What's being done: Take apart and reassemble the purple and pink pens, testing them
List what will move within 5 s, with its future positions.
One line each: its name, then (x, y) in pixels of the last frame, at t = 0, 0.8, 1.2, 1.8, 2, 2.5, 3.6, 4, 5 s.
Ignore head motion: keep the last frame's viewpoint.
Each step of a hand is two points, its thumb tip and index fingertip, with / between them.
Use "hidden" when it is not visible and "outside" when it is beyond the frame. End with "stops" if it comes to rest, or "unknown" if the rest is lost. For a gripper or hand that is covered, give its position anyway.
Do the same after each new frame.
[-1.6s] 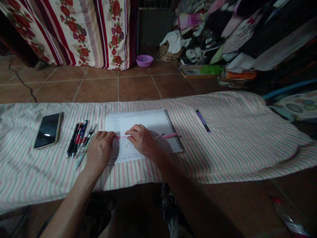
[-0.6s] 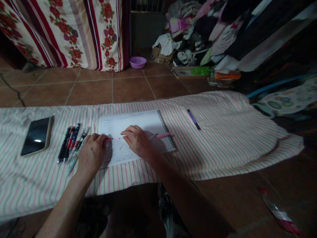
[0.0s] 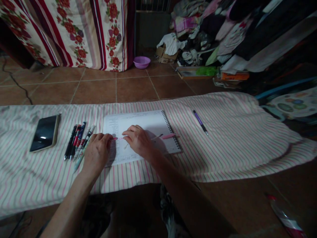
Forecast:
small white pen insert: (126, 146) (126, 146) (126, 146) (126, 146) (126, 146) (126, 146) (126, 146) (126, 144) (126, 138)
right hand: (124, 139)/(123, 137) (122, 137)/(122, 138) (122, 137)/(122, 138) (121, 138)/(121, 139) (122, 138)/(121, 139) (123, 138)/(121, 139) (126, 146)/(124, 146) (127, 145)/(126, 144) (130, 137)/(130, 138)

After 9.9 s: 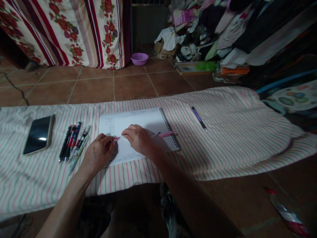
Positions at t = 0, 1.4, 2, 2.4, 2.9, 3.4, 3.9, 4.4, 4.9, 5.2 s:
pink pen barrel: (116, 139) (118, 138) (120, 137) (120, 136) (121, 137) (122, 136) stops
left hand: (114, 141)/(115, 139) (117, 141)/(116, 137) (119, 139)/(118, 136) (119, 139)/(118, 135) (121, 138)/(120, 135) (121, 138)/(119, 135) (122, 137)/(121, 135) (123, 136)/(120, 136) stops

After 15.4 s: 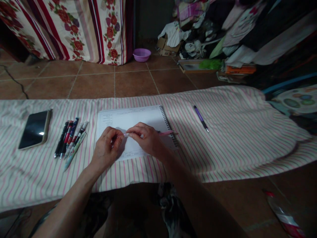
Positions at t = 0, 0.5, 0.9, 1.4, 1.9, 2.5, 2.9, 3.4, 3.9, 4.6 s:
pink pen barrel: (124, 135) (123, 135) (123, 135) (123, 136) (123, 137) (124, 136) (112, 128) (117, 134) (113, 136) (113, 136)
left hand: (122, 136)/(122, 138) (121, 136)/(122, 138) (124, 137)/(123, 135) (121, 139)/(120, 138) (117, 141)/(119, 138) (113, 139)/(114, 139) (113, 131)/(112, 127) (116, 135)/(118, 133) stops
right hand: (130, 134)/(127, 134) (131, 133)/(125, 134) (128, 135)/(126, 135) (128, 135)/(126, 136) (127, 136)/(126, 136) (127, 136)/(126, 136) (127, 135)/(126, 135) (127, 135)/(126, 134) (123, 136)/(123, 135) (122, 133)/(120, 132)

